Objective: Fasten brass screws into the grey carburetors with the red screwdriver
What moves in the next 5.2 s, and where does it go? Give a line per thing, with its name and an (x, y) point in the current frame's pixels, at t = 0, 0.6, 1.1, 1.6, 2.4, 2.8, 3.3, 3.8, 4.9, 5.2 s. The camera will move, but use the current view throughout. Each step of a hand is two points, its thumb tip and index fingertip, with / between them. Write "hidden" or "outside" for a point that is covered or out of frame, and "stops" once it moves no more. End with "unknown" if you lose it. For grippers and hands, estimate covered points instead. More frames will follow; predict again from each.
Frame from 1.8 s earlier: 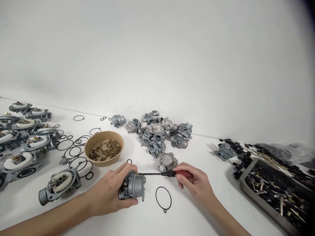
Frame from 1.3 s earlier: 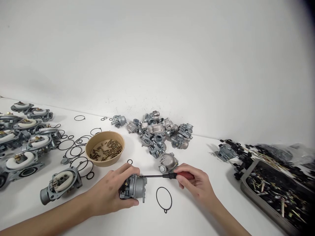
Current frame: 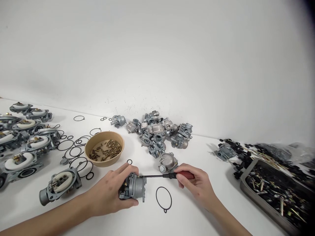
right hand: (177, 174)/(175, 174) (176, 174)/(174, 173) (175, 174)/(169, 174) (175, 172)/(168, 173) (180, 174)/(174, 174) (183, 172)/(175, 174) (183, 178)/(177, 171) (182, 173)/(176, 174) (184, 172)/(177, 175) (181, 175)/(175, 177)

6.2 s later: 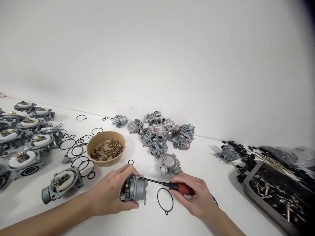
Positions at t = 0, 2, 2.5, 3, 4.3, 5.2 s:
red-handled screwdriver: (172, 186) (171, 179) (169, 176) (170, 177) (175, 176) (174, 177)
right hand: (172, 187)/(170, 182) (174, 185)/(174, 177) (173, 182)/(171, 173) (175, 179)/(171, 175) (180, 175)/(178, 174) (179, 175)/(177, 176)

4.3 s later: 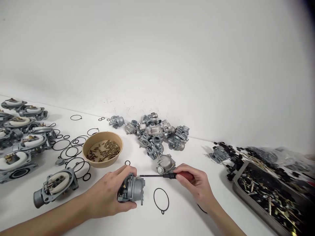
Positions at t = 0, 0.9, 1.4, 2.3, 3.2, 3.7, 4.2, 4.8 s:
right hand: (176, 174)/(174, 174) (175, 174)/(173, 175) (175, 174)/(174, 175) (175, 174)/(173, 175) (174, 174)/(172, 174) (174, 177)/(174, 174) (174, 175)/(176, 171) (178, 172)/(180, 169)

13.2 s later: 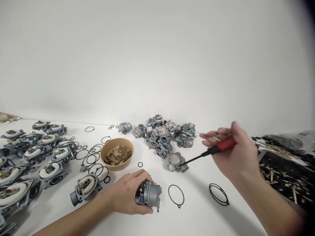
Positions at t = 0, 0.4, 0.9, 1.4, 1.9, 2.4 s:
red-handled screwdriver: hidden (201, 177) (188, 171) (181, 170) (178, 176) (179, 174)
grey carburetor with closed bowl: (149, 195) (148, 197) (147, 202) stops
left hand: (149, 215)/(151, 185) (146, 218)/(152, 187) (145, 224)/(153, 189) stops

